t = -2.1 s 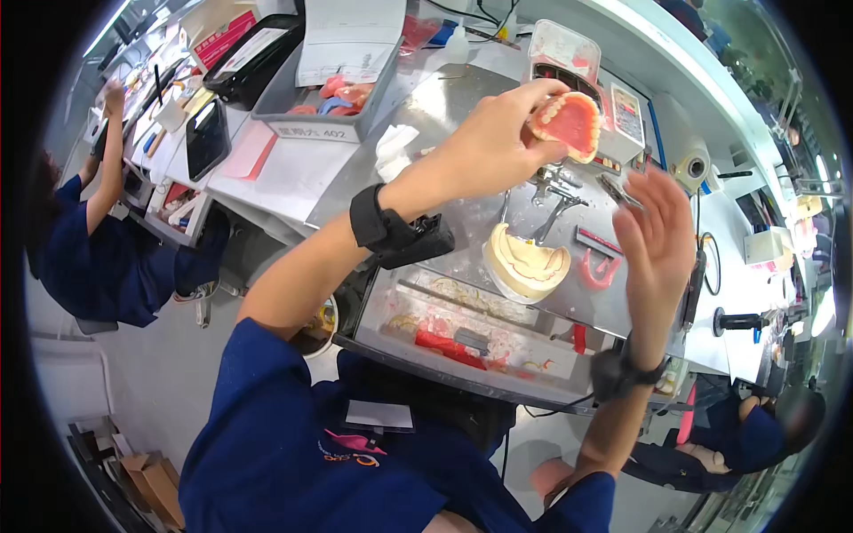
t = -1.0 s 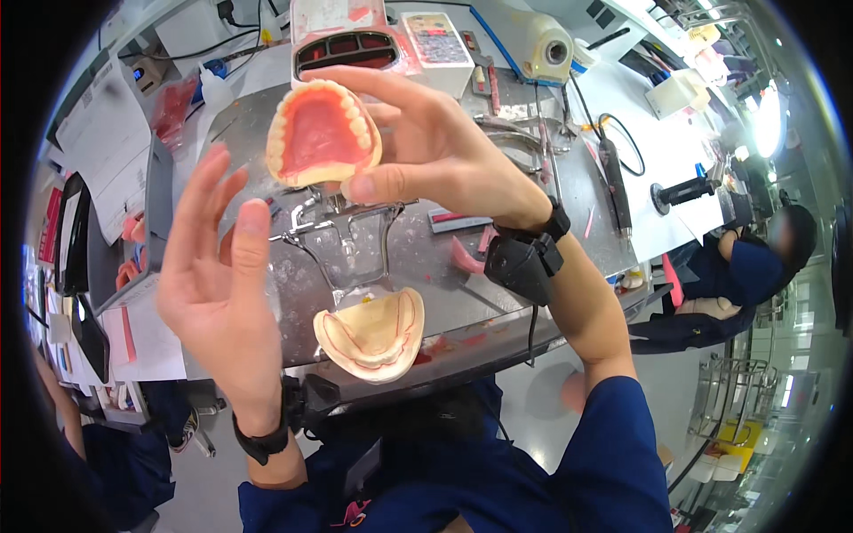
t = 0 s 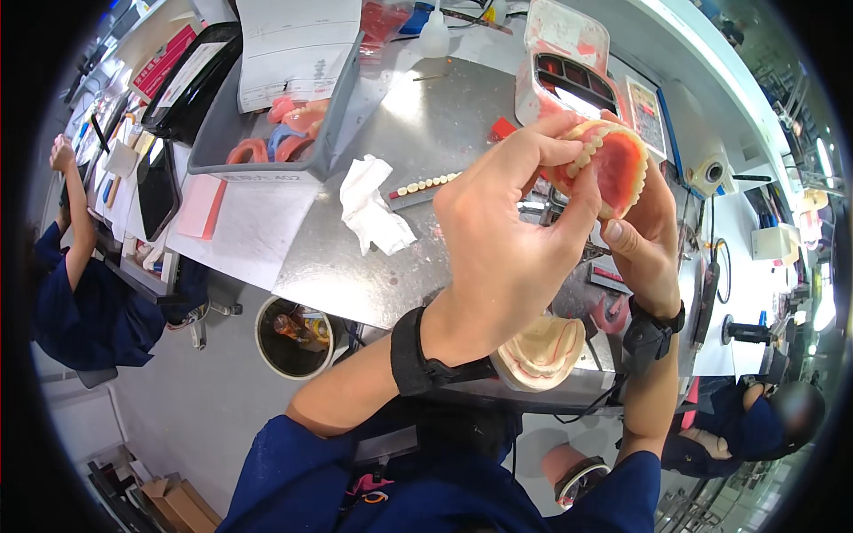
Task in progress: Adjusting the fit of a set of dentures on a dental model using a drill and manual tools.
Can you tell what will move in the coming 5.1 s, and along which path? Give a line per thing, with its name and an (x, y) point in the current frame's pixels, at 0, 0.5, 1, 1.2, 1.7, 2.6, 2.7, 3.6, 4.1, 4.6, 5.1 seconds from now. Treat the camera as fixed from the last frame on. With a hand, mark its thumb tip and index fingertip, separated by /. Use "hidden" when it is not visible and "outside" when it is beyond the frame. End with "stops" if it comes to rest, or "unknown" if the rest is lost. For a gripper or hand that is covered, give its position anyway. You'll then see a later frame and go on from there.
metal articulator with dental casts and upper denture: (566, 247) (571, 252) (570, 252) (570, 250) (570, 253) (573, 251) (572, 250) (568, 244) (567, 248) (586, 287) (591, 297)
left hand: (590, 172)/(574, 147) (586, 172)/(570, 155) (585, 172)/(574, 133) (589, 178)/(580, 137) (578, 180)/(564, 154) (575, 182)/(561, 157) (580, 182)/(565, 164) (562, 202)/(552, 115) (578, 212)/(590, 117) (541, 349)/(642, 249) (542, 331)/(657, 290)
right hand: (603, 230)/(606, 120) (596, 231)/(603, 119) (601, 230)/(602, 119) (604, 226)/(606, 120) (605, 225)/(602, 123) (602, 225)/(607, 121) (604, 225)/(607, 121) (597, 208)/(599, 119) (499, 345)/(584, 286) (553, 313)/(615, 233) (548, 306)/(646, 248)

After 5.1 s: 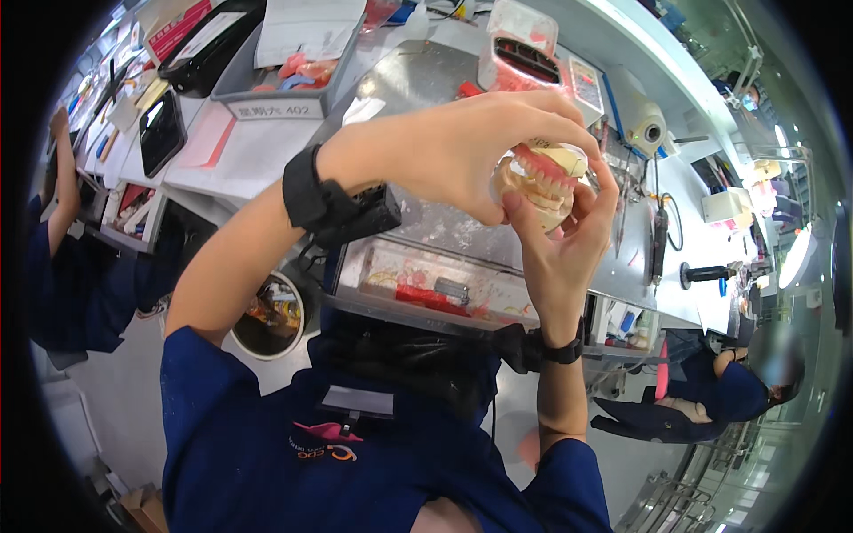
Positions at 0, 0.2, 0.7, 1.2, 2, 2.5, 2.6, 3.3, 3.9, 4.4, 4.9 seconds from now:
metal articulator with dental casts and upper denture: (544, 180) (526, 187) (523, 168) (513, 155) stops
pink horseshoe-shaped lower denture base: (568, 232) (568, 232) (568, 232) (567, 232) (639, 268) (616, 290) (613, 297) (543, 364) (536, 409) (535, 389) (532, 359)
left hand: (509, 212)/(591, 158) (491, 218)/(573, 178) (525, 204)/(554, 111) (449, 87)/(460, 33) (445, 329)/(446, 332) (542, 315)/(543, 303) (555, 314)/(548, 305) (526, 384)/(544, 345) (528, 416)/(544, 400) (486, 354)/(490, 341) (492, 370)/(501, 365)
right hand: (511, 195)/(583, 151) (491, 199)/(570, 160) (467, 222)/(545, 172) (553, 248)/(573, 230) (650, 287)/(639, 269) (643, 298)/(616, 288) (642, 303)/(611, 295) (554, 369)/(546, 372) (522, 374)/(527, 375) (510, 385)/(517, 391) (511, 388)/(519, 389)

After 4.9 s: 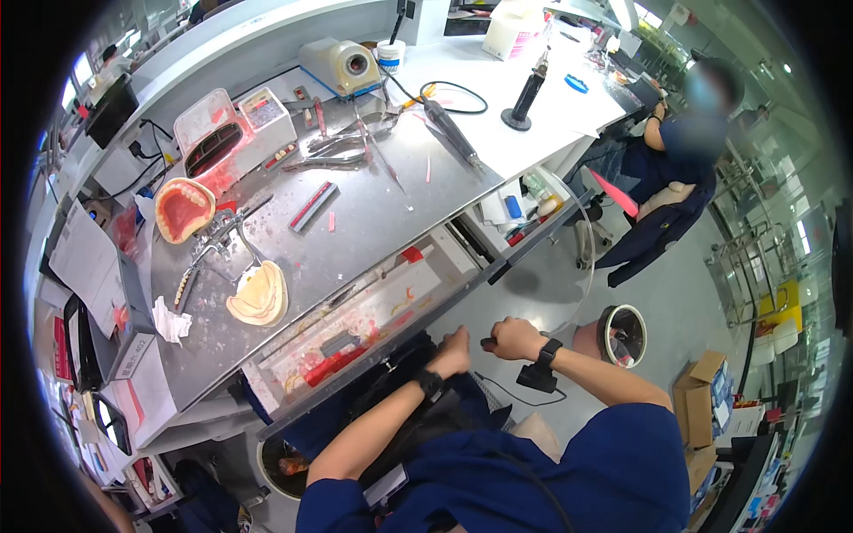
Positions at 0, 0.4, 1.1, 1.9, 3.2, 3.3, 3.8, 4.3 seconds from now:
metal articulator with dental casts and upper denture: (223, 248) (223, 248) (223, 248) (223, 248) (222, 245) (220, 243) (194, 253) (197, 261)
pink horseshoe-shaped lower denture base: (420, 343) (368, 332) (327, 232) (276, 302) (259, 308) (255, 308) (236, 266) (240, 266)
left hand: (462, 350)/(465, 339) (386, 341)/(353, 300) (242, 367)/(236, 354) (248, 304)/(245, 291) (276, 329)/(250, 306) (272, 329)/(244, 305) (259, 297)/(224, 265) (245, 290)/(222, 268)
right hand: (489, 348)/(499, 341) (412, 343)/(404, 331) (350, 232)/(347, 222) (275, 268)/(265, 253) (274, 325)/(254, 285) (278, 336)/(249, 290) (250, 296)/(240, 245) (252, 293)/(237, 247)

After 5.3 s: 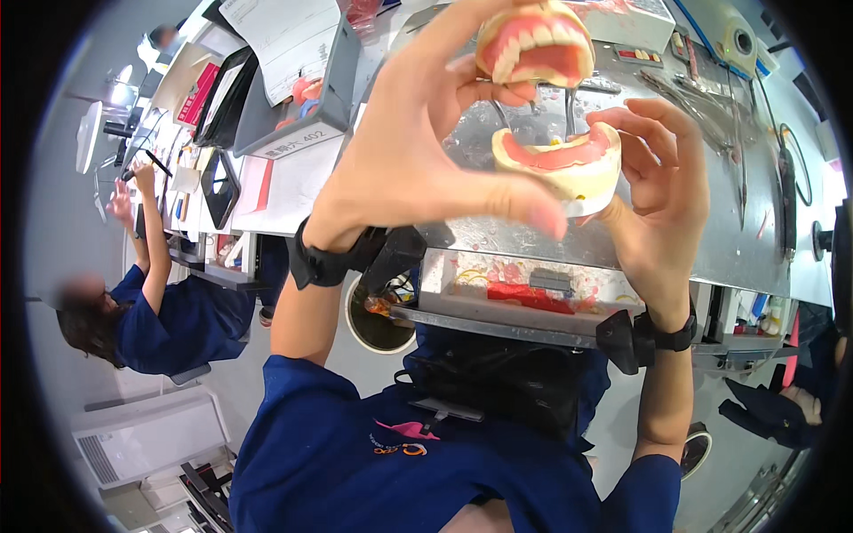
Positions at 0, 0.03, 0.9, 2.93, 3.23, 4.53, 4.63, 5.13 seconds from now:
metal articulator with dental casts and upper denture: (549, 113) (549, 117) (551, 155) (541, 151) (543, 140) (567, 142) (564, 141) (559, 133)
pink horseshoe-shaped lower denture base: (557, 156) (556, 159) (550, 178) (540, 182) (544, 168) (564, 175) (564, 173) (561, 165)
left hand: (583, 187)/outside (581, 202)/outside (557, 205)/(585, 79) unknown
right hand: (565, 199)/(624, 101) (564, 201)/(629, 101) (547, 241)/(612, 104) (548, 233)/(603, 111) (550, 222)/(603, 108) (574, 217)/(626, 110) (571, 219)/(625, 107) (570, 203)/(619, 99)

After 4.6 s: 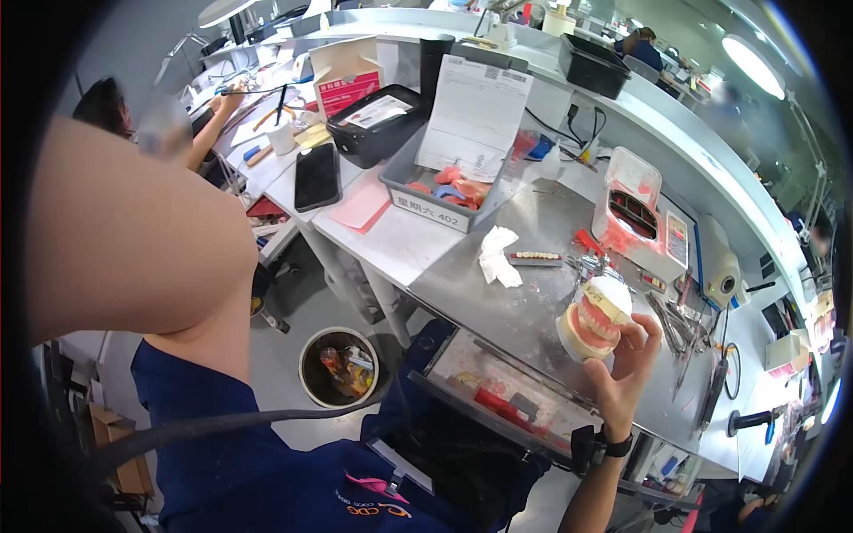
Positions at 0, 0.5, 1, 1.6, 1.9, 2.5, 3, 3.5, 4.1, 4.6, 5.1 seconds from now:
metal articulator with dental casts and upper denture: (596, 317) (597, 311) (583, 322) (592, 310) (607, 308) (606, 314) (607, 313) (608, 311) (608, 311) (604, 302) (607, 297)
pink horseshoe-shaped lower denture base: (588, 334) (590, 330) (578, 325) (587, 325) (603, 319) (601, 324) (602, 324) (603, 323) (603, 323) (576, 347) (578, 353)
left hand: (538, 304)/(524, 230) (590, 337)/(600, 288) unknown
right hand: (582, 361)/(636, 311) (586, 352)/(636, 306) (576, 355)/(631, 308) (583, 348)/(633, 306) (599, 338)/(642, 301) (586, 345)/(647, 302) (592, 344)/(646, 304) (592, 343)/(648, 304) (591, 343)/(647, 305) (563, 370)/(605, 330) (601, 356)/(594, 341)

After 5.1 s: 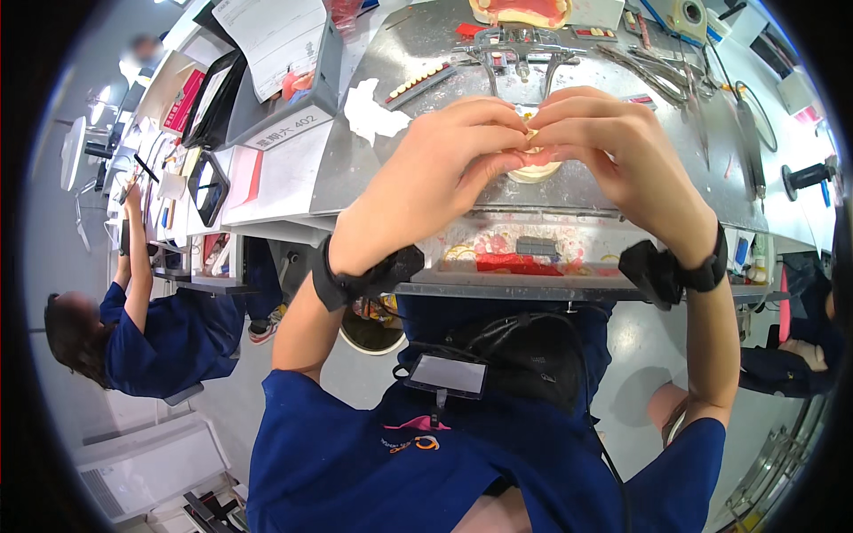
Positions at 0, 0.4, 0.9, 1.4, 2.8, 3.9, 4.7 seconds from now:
pink horseshoe-shaped lower denture base: (534, 159) (520, 148) (519, 156) (518, 158) (577, 232) (570, 247) (570, 250)
dark corded dental drill handpiece: (750, 147) (750, 147) (750, 147) (750, 147) (676, 346) (653, 298) (654, 296)
left hand: (512, 163)/(528, 144) (487, 152)/(507, 139) (481, 157)/(500, 144) (474, 160)/(507, 141) (573, 240)/(579, 233) (572, 250)/(575, 240) (572, 252)/(575, 246)
right hand: (571, 147)/(546, 133) (563, 150)/(538, 134) (552, 159)/(529, 144) (550, 162)/(538, 148) (624, 304)/(637, 293) (602, 252)/(609, 257) (599, 254)/(604, 255)

